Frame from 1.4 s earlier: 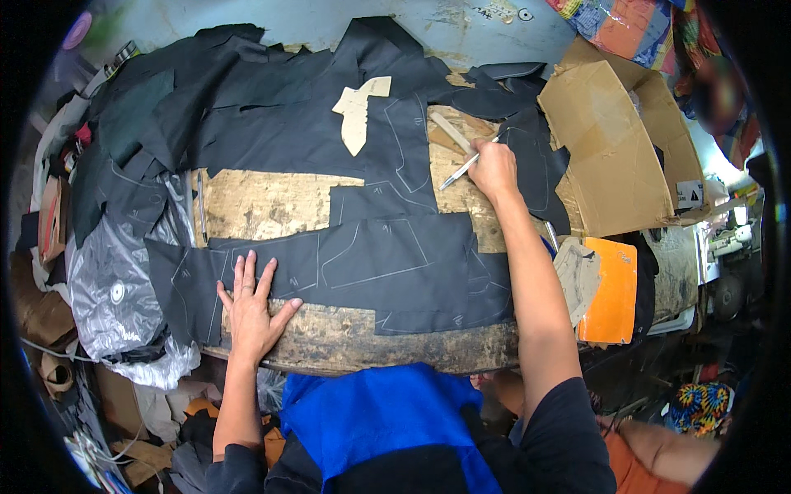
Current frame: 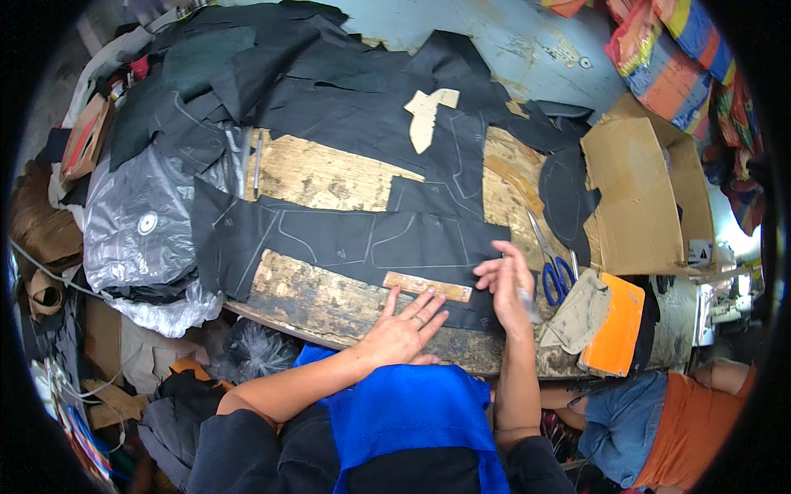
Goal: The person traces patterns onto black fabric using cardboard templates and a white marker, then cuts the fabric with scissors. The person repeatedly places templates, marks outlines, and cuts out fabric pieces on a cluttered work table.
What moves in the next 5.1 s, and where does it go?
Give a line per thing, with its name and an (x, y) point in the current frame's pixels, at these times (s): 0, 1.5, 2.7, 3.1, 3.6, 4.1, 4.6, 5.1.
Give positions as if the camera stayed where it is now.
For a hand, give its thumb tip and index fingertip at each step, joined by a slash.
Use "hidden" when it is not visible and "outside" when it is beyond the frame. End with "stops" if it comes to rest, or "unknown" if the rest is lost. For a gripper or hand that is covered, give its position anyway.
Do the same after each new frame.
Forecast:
white marker pen: (524, 296) (502, 298) (444, 309) (517, 311) (498, 309) (550, 328) (522, 339) (536, 320)
rectangular cardboard strip template: (428, 287) (420, 287) (424, 288) (422, 290) (389, 323) (433, 299) (478, 274) hidden
left hand: (435, 362)/(443, 314) (430, 358)/(436, 312) (472, 253)/(447, 263) (440, 337)/(447, 296) (383, 336)/(400, 316) (418, 318)/(435, 317) (463, 306)/(465, 258) unknown
right hand: (506, 253)/(491, 245) (469, 287)/(471, 290) (408, 298)/(414, 293) (478, 291)/(481, 290) (463, 295)/(467, 296) (524, 296)/(522, 289) (513, 288)/(515, 279) (506, 288)/(509, 274)

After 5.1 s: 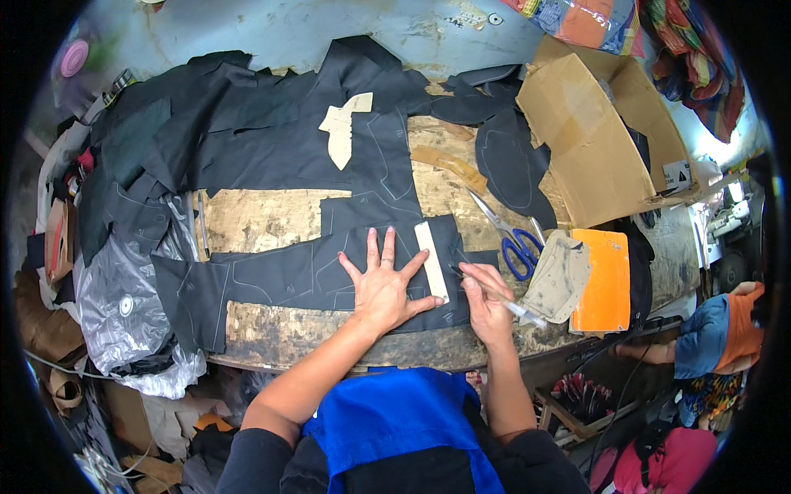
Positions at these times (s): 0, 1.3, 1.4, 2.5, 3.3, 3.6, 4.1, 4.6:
white marker pen: (504, 301) (456, 207) (456, 207) (487, 307) (487, 295) (489, 296) (462, 295) (482, 281)
rectangular cardboard strip template: hidden (434, 269) (434, 268) (432, 264) (365, 304) (363, 303) (365, 342) (337, 342)
right hand: (463, 278)/(463, 262) (422, 217)/(424, 223) (422, 218)/(425, 223) (452, 304)/(453, 304) (455, 284)/(453, 289) (458, 284)/(455, 285) (455, 272)/(467, 264) (457, 258)/(468, 251)

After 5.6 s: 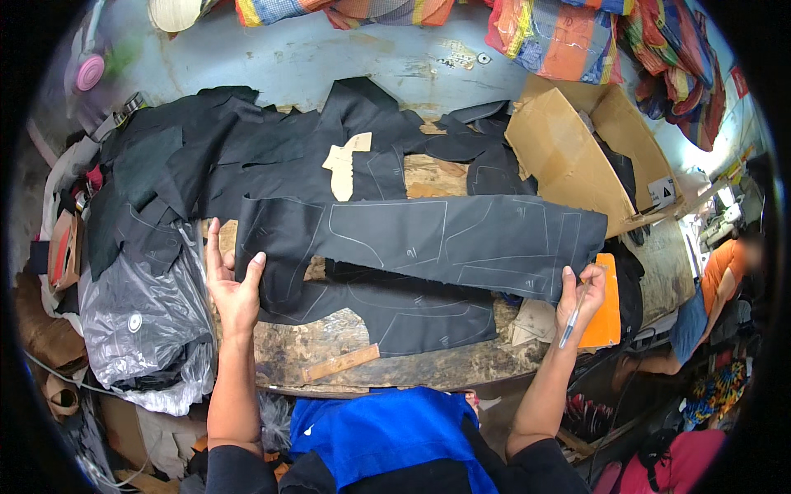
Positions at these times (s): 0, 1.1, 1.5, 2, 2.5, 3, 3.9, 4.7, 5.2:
white marker pen: (572, 317) (450, 351) (450, 321) (594, 199) (589, 247) (585, 272) (383, 366) (414, 331) (458, 294)
rectangular cardboard strip template: (341, 363) (341, 363) (341, 363) (341, 363) (341, 363) (341, 363) (331, 372) (336, 326) (337, 326)
long black fabric strip with outlines: (414, 238) (490, 185) stops
branched black fabric piece with outlines: (402, 309) (385, 280) (381, 271) (519, 265) (555, 250) (425, 278) (389, 276) stops
left hand: (260, 257)/(218, 220) (269, 320)/(244, 272) (260, 293)/(255, 283) (361, 288)/(392, 309) (416, 264)/(427, 253) (297, 323)/(284, 306) (373, 412)/(376, 398) (384, 381)/(368, 343) (387, 381)/(368, 343)
right hand: (567, 267)/(581, 275) (426, 354)/(431, 326) (446, 303)/(439, 293) (587, 236)/(587, 225) (622, 246)/(626, 229) (550, 241)/(552, 230) (370, 366)/(367, 357) (387, 316)/(390, 310) (429, 272)/(420, 262)

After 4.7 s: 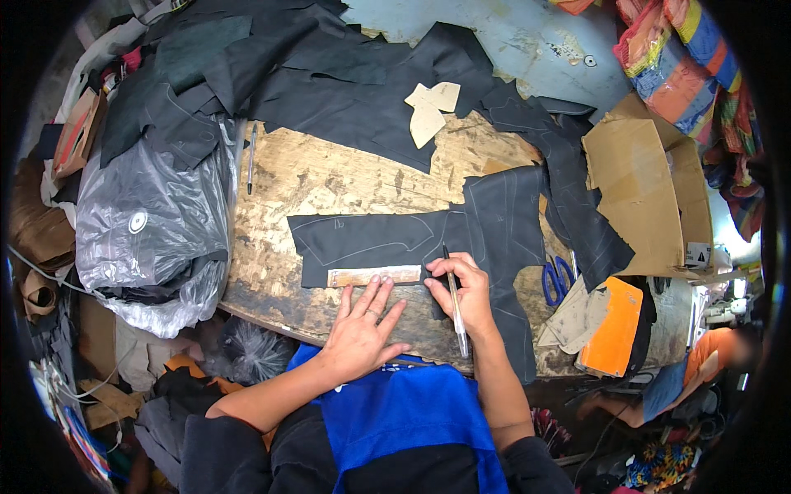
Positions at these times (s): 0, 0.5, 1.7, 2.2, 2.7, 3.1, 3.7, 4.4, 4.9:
white marker pen: (455, 303) (511, 278) (409, 258) (370, 252) (474, 256) (455, 294) (409, 279) (478, 272) (416, 273)
rectangular cardboard strip template: (374, 275) (376, 275) (373, 275) (382, 275) (378, 275) (394, 274) (367, 273) (378, 275) (298, 216)
left hand: (406, 347)/(401, 302) (409, 348)/(400, 302) (410, 348)/(398, 306) (412, 347)/(400, 308) (407, 347)/(399, 298) (408, 310)/(398, 263) (416, 233)/(388, 276) (417, 257)/(400, 259) (297, 230)/(280, 227)
right hand: (431, 280)/(437, 274) (489, 247)/(481, 234) (359, 277)/(360, 273) (335, 269)/(340, 266) (429, 259)/(432, 262) (429, 274)/(433, 274) (373, 285)/(377, 280) (432, 272)/(436, 272) (372, 272)/(373, 272)

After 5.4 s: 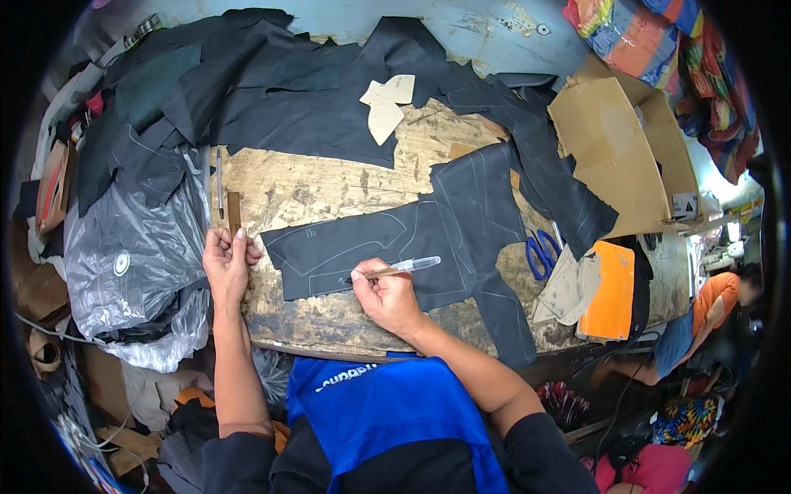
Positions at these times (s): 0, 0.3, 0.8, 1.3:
white marker pen: (398, 268) (391, 270) (384, 265) (483, 320)
rectangular cardboard strip template: (235, 220) (238, 221) (248, 229) (408, 312)
left hand: (242, 230)/(234, 240) (244, 230)/(233, 240) (252, 234)/(239, 246) (395, 329)/(388, 316)
right hand: (352, 276)/(354, 277) (351, 275)/(353, 276) (349, 276)/(350, 275) (435, 302)/(436, 287)

